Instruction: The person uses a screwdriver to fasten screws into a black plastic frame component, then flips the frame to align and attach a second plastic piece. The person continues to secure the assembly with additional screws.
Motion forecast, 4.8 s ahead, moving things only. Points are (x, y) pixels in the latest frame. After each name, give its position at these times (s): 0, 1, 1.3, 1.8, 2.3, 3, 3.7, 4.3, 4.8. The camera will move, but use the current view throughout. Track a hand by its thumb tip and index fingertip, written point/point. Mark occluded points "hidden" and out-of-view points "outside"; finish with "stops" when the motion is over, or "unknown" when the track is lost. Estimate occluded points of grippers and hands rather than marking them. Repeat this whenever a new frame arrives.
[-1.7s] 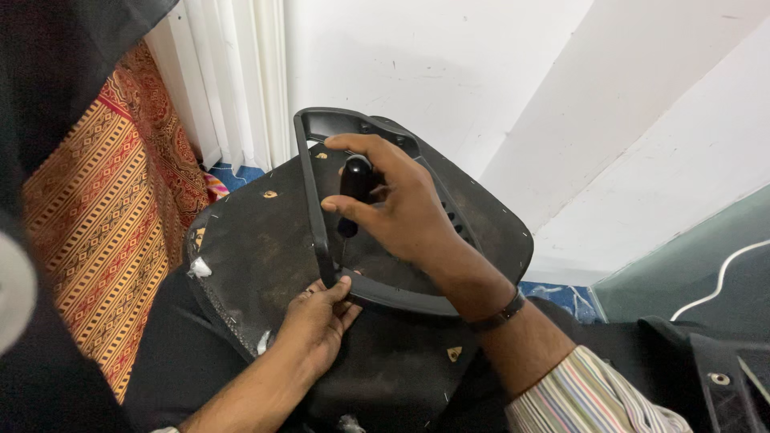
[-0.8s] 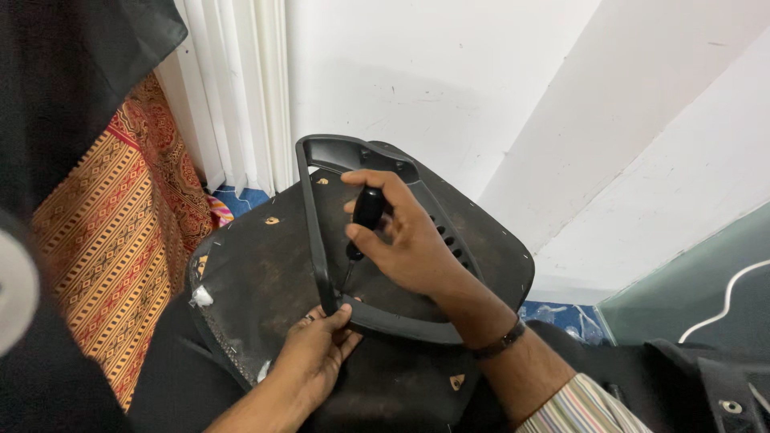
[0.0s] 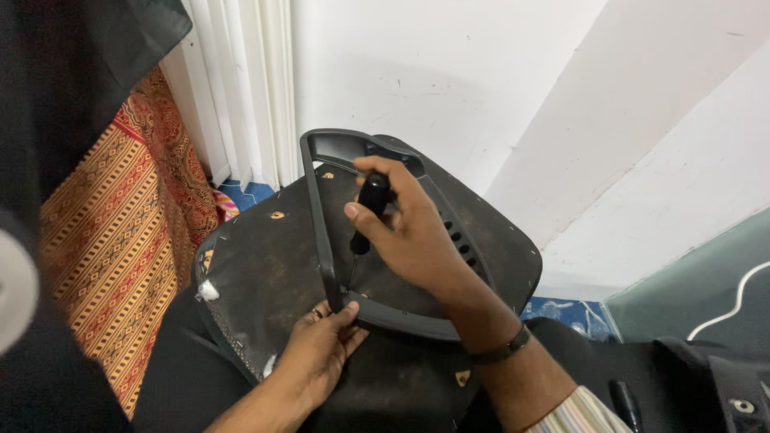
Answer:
black-handled screwdriver: (367, 221) (354, 224) (351, 225) (344, 223) (356, 223) (352, 227) (358, 222) stops
right hand: (345, 206)/(352, 160) (340, 221)/(325, 165) (346, 229)/(355, 184) (326, 226)/(347, 176) (332, 219)/(360, 174) (344, 225)/(349, 178) (338, 225)/(357, 180) (334, 234)/(360, 184) (339, 224)/(359, 181)

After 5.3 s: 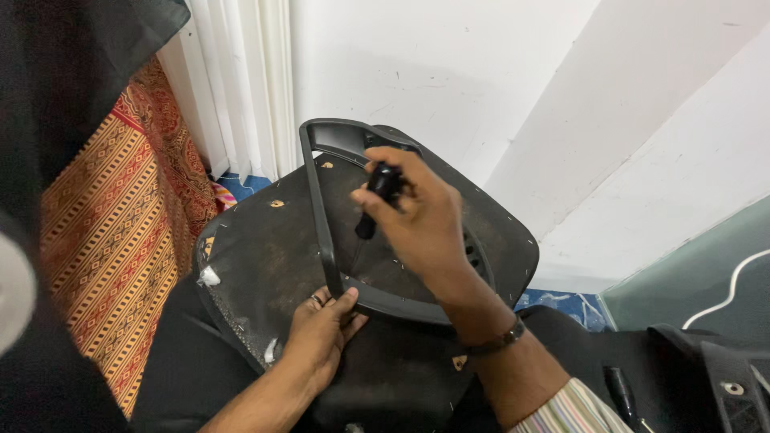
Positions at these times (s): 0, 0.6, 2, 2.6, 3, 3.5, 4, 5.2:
black-handled screwdriver: (375, 207) (477, 326) (435, 288) (438, 292) (440, 291) (429, 240) (421, 228) (401, 230)
black plastic armrest frame: (392, 223) (403, 234) (395, 243) stops
left hand: (352, 289)/(353, 291) (347, 288)/(351, 289) (376, 310)/(364, 307) (376, 317)/(365, 313) (377, 316)/(368, 307) (370, 308)/(362, 305) (371, 309)/(360, 308) (370, 310)/(361, 301)
right hand: (356, 195)/(366, 156) (424, 363)/(444, 336) (390, 305)/(389, 305) (391, 309)/(390, 306) (392, 310)/(391, 304) (423, 218)/(427, 173) (418, 207)/(435, 162) (376, 213)/(391, 172)

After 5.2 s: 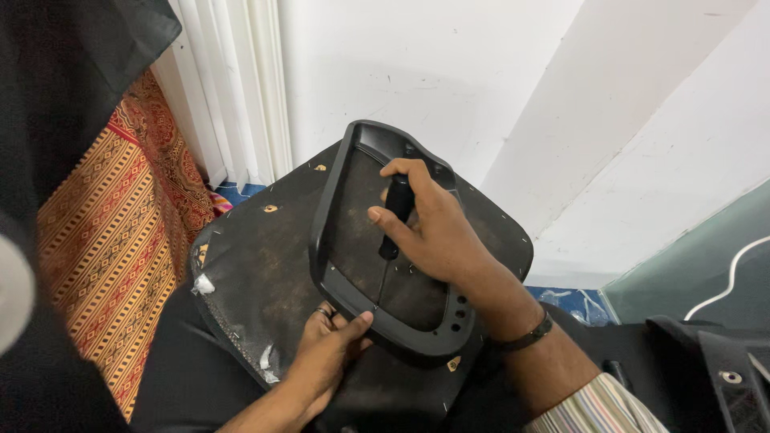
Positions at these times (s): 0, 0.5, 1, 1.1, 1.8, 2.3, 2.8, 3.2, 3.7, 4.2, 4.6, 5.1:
black-handled screwdriver: (393, 231) (384, 233) (404, 227) (405, 225) (401, 227) (391, 234) (391, 232) (397, 239) (397, 231) (395, 233) (472, 187) (457, 337)
small silver screw: (375, 306) (373, 310) (374, 304) (374, 304) (376, 307) (373, 307) (374, 308) (373, 305) (372, 305) (373, 309) (369, 309) (359, 289)
left hand: (367, 312)/(358, 303) (360, 310)/(353, 309) (361, 311)/(349, 308) (361, 311)/(351, 306) (361, 312)/(353, 307) (361, 309)/(356, 304) (362, 309)/(355, 308) (360, 307)/(354, 304) (360, 307)/(353, 303) (364, 310)/(357, 313) (355, 303)/(355, 306) (344, 285)/(345, 286)
right hand: (368, 215)/(382, 174) (368, 212)/(356, 167) (392, 203)/(400, 164) (397, 196)/(400, 156) (396, 212)/(405, 155) (388, 223)/(403, 179) (387, 219)/(399, 175) (394, 230)/(397, 182) (401, 224)/(402, 172) (382, 216)/(410, 179) (447, 186)/(451, 156) (401, 359)/(414, 332)

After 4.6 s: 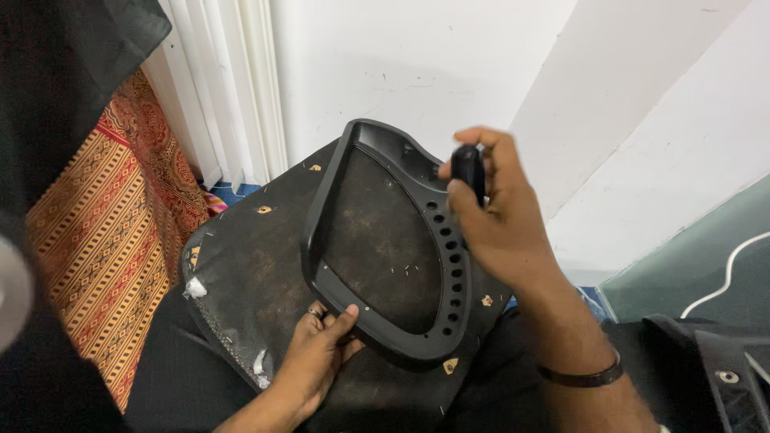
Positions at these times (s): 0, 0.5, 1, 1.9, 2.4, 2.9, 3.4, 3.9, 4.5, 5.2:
black-handled screwdriver: (469, 186) (455, 337) (464, 277) (398, 210) (386, 218) (387, 218) (361, 219) (365, 214) (432, 240) (418, 291)
black plastic armrest frame: (386, 241) (386, 236) (387, 232) (384, 229) (382, 230) (385, 229) (384, 232) (384, 229) (385, 232) (401, 231)
small silver screw: (367, 308) (357, 289) (358, 290) hidden hidden hidden hidden hidden hidden hidden
left hand: (352, 302)/(352, 306) (341, 285)/(342, 285) (350, 297)/(346, 292) (345, 291)/(346, 290) (342, 293)/(341, 288) (345, 293)/(346, 289) (346, 298)/(345, 293) (344, 293)/(345, 292) (340, 289)/(346, 287) (355, 300)/(360, 304)
right hand: (444, 186)/(448, 155) (398, 360)/(411, 332) (409, 276)/(410, 274) (398, 180)/(418, 148) (385, 194)/(403, 161) (386, 190)/(401, 158) (347, 203)/(358, 159) (354, 213)/(369, 153) (415, 247)/(407, 222) (387, 315)/(397, 296)

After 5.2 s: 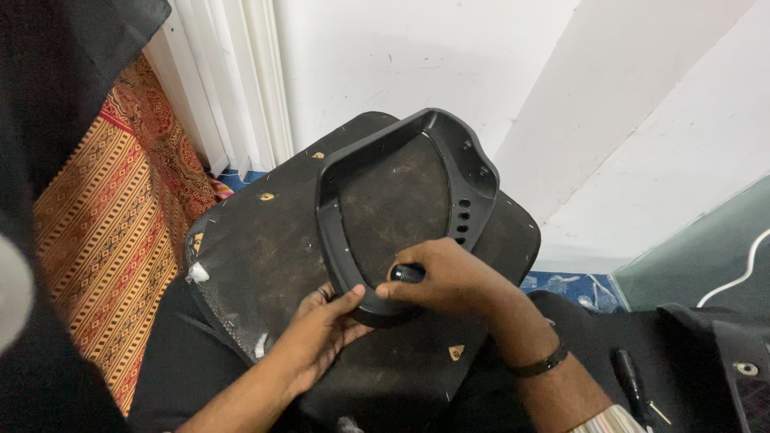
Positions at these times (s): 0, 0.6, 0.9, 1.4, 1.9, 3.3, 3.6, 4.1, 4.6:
black-handled screwdriver: (421, 277) (471, 253) (471, 256) (464, 258) (447, 235) (436, 278) (437, 276) (421, 269) (413, 269)
small silver screw: hidden hidden hidden hidden (397, 225) (383, 297) stops
right hand: (389, 300)/(400, 282) (402, 251)/(406, 251) (397, 256)/(402, 249) (396, 253)/(397, 255) (399, 228)/(403, 227) (383, 295)/(389, 295) stops

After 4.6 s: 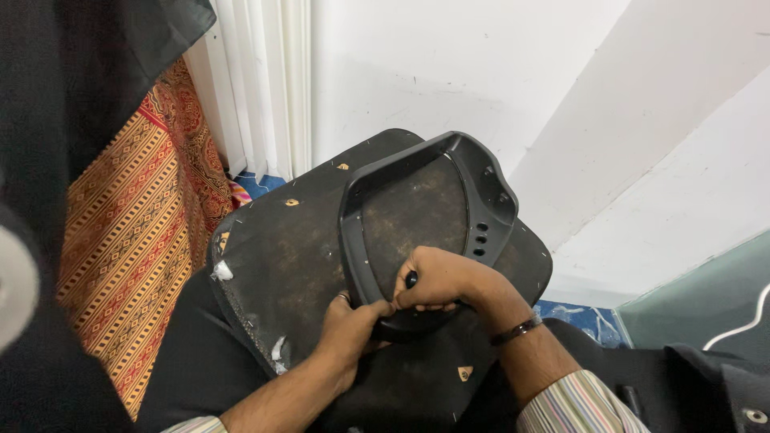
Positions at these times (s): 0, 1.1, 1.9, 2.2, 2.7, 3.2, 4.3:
black-handled screwdriver: (433, 287) (439, 226) (430, 229) (431, 227) (444, 220) (463, 219) (518, 216)
left hand: (390, 304)/(377, 297) (382, 303)/(379, 299) (382, 303)/(377, 294) (382, 303)/(379, 298) (381, 302)/(376, 294) (379, 308)/(337, 298) (425, 270)/(431, 263)
right hand: (402, 306)/(403, 309) (433, 208)/(460, 158) (421, 213)/(435, 164) (430, 212)/(433, 163) (444, 207)/(459, 159) (468, 205)/(488, 158) (528, 203)/(552, 161)

